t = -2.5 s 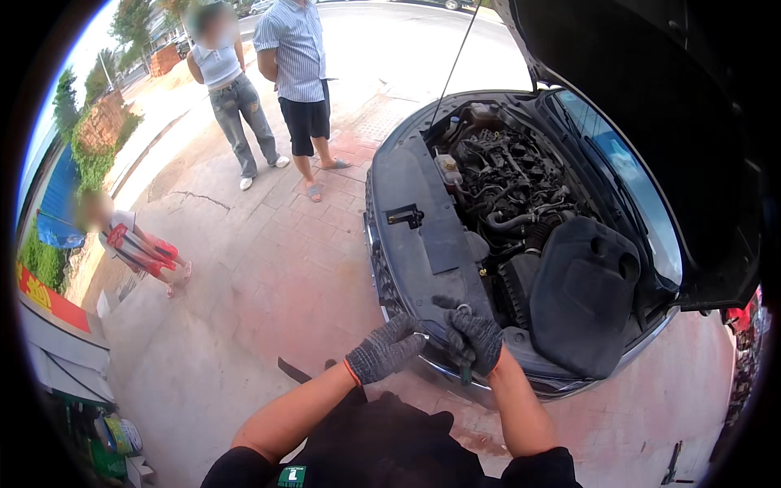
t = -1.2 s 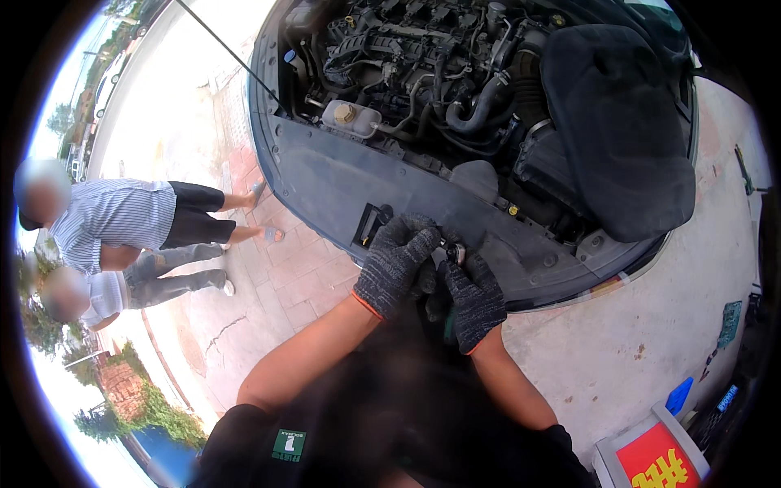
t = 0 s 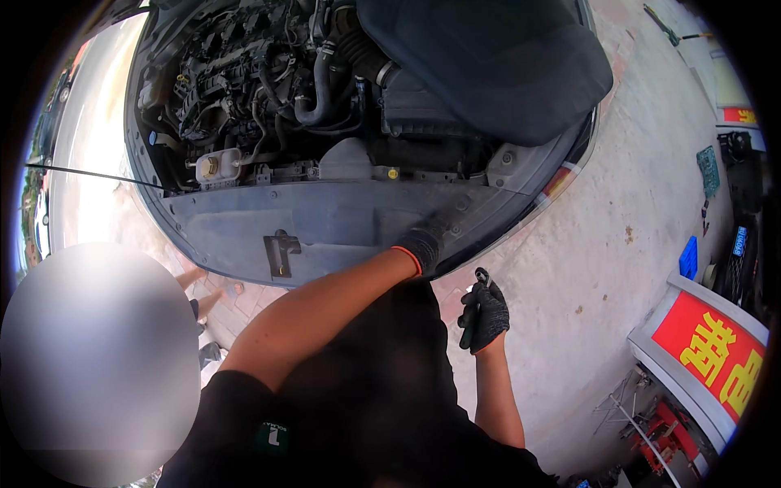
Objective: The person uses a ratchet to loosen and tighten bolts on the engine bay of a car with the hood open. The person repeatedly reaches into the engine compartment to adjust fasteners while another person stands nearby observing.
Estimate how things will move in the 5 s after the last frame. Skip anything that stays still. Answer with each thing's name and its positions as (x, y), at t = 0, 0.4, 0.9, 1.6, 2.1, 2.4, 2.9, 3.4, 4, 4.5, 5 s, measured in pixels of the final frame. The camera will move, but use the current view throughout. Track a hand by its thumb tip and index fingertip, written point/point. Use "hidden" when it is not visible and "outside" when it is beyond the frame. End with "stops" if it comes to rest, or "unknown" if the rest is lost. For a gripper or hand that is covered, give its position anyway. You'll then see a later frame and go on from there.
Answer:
chrome ratchet wrench with green handle: (480, 299) (485, 314) (413, 264) (271, 234) (187, 206) (192, 194) (210, 168) (227, 148) hidden hidden hidden
left hand: (442, 236)/(446, 226) (466, 221)/(476, 205) (397, 266)/(395, 250) (254, 230)/(261, 215) (178, 197)/(187, 186) (179, 167)/(187, 163) (213, 146)/(219, 148) (207, 136)/(218, 133) (229, 128)/(230, 124) (227, 116)/(230, 115) (225, 116)/(232, 115)
right hand: (481, 286)/(478, 274) (493, 300)/(492, 288) (399, 260)/(394, 235) (272, 253)/(271, 255) (186, 223)/(187, 222) (195, 204)/(195, 185) (212, 162)/(219, 154) (230, 157)/(237, 153) (239, 141)/(246, 135) (256, 131)/(266, 124) (259, 128)/(272, 121)

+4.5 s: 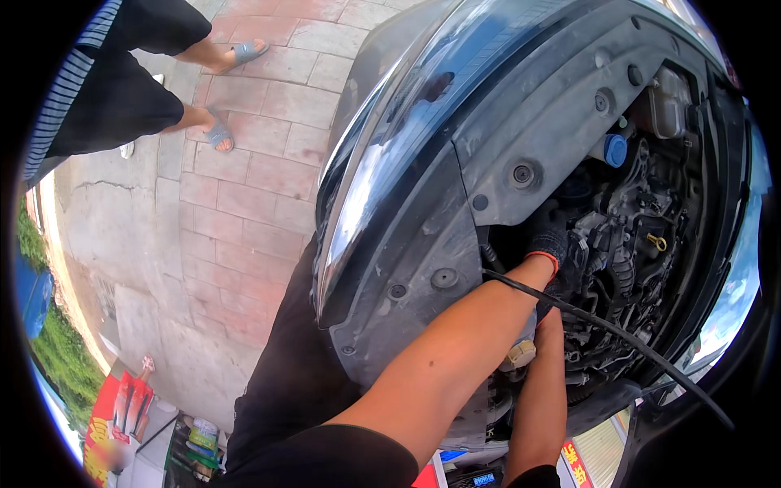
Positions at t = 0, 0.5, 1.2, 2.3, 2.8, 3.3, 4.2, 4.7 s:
chrome ratchet wrench with green handle: hidden hidden hidden hidden (572, 368) (529, 453) outside (513, 298)
left hand: (557, 211)/(552, 203) (561, 222)/(555, 216) (569, 222)/(560, 215) (547, 222)/(529, 192) (557, 365)/(561, 350) (516, 447)/(554, 438) outside (556, 239)/(550, 216)
right hand: (526, 265)/(527, 258) (530, 274)/(531, 269) (524, 277)/(524, 274) (529, 260)/(527, 259) (548, 382)/(557, 371) (499, 452)/(519, 434) outside (500, 304)/(494, 299)

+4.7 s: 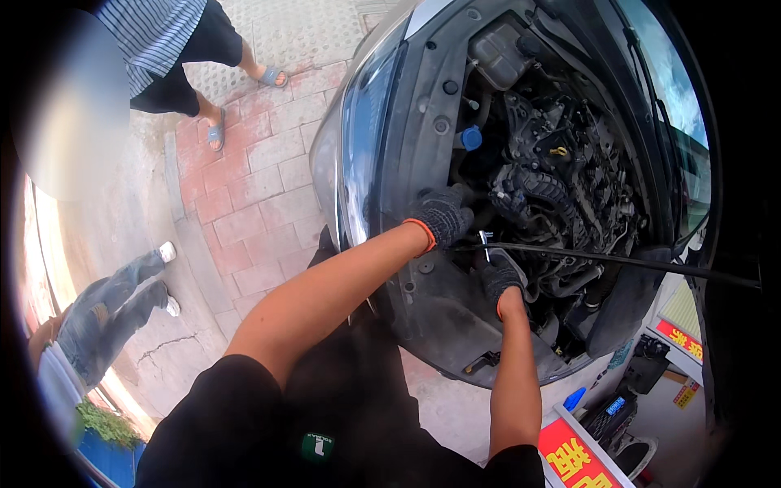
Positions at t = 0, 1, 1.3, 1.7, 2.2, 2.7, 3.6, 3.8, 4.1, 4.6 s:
left hand: (471, 209)/(465, 196) (490, 191)/(491, 185) (493, 194)/(495, 185) (489, 196)/(489, 189) (491, 195)/(491, 188) (492, 195)/(491, 194) (498, 195)/(493, 185) (501, 194)/(497, 191) (494, 195)/(493, 196) (494, 185)/(493, 181)
right hand: (479, 260)/(477, 258) (477, 234)/(468, 232) (485, 231)/(469, 230) (483, 241)/(477, 234) (489, 239)/(480, 234) (478, 238)/(469, 235) unknown

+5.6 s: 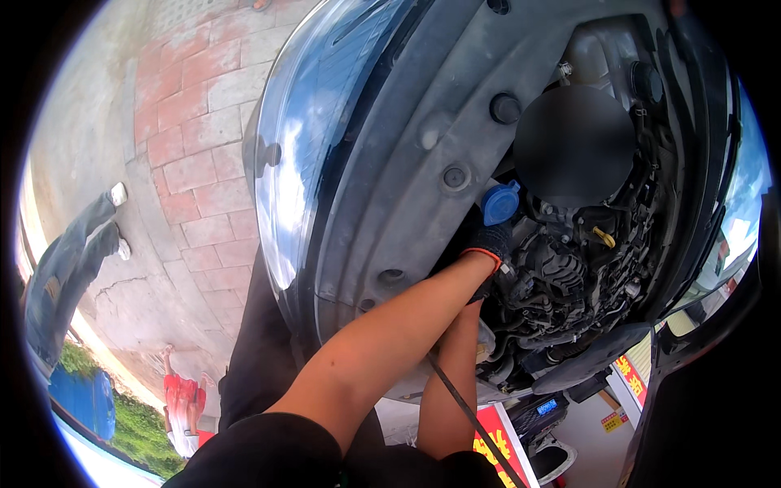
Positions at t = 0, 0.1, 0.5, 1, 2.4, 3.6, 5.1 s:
chrome ratchet wrench with green handle: hidden hidden hidden hidden (456, 338) (453, 339) (434, 349)
left hand: (504, 222)/(504, 215) (500, 232)/(500, 226) (535, 226)/(525, 215) (522, 212)/(517, 204) (493, 209)/(505, 217) (461, 201)/(484, 211) (465, 231)/(478, 222)

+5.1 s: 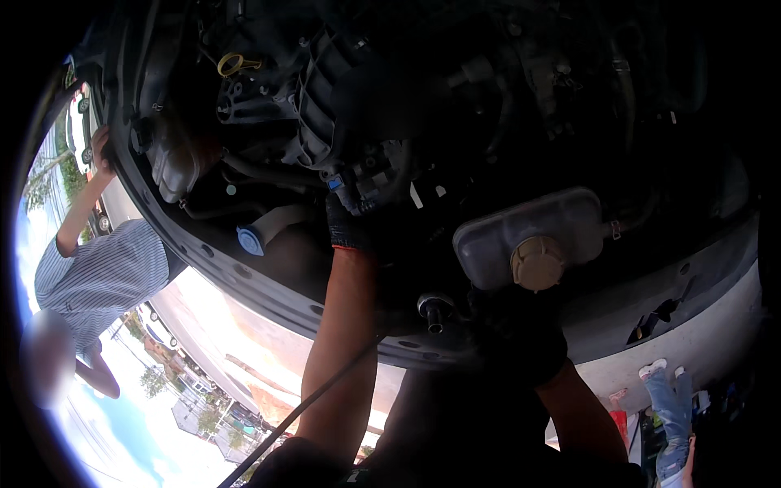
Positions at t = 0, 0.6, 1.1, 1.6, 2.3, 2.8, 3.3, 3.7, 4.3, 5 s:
chrome ratchet wrench with green handle: (461, 317) (444, 319) (463, 302) (452, 320) (553, 324) (555, 349) stops
left hand: (391, 175)/(385, 154) (380, 171)/(376, 147) (351, 165)/(373, 146) (364, 183)/(376, 160) (392, 144)/(384, 123) (283, 283)/(265, 260) (308, 293)/(289, 270) (308, 300)/(287, 276) stops
right hand: (472, 332)/(476, 295) (470, 342)/(470, 306) (480, 319)/(476, 297) (469, 339)/(472, 312) (550, 340)/(558, 331) (554, 337)/(566, 325) (386, 145)/(365, 152) (401, 137)/(388, 126) (384, 145)/(360, 146) (395, 141)/(369, 138)

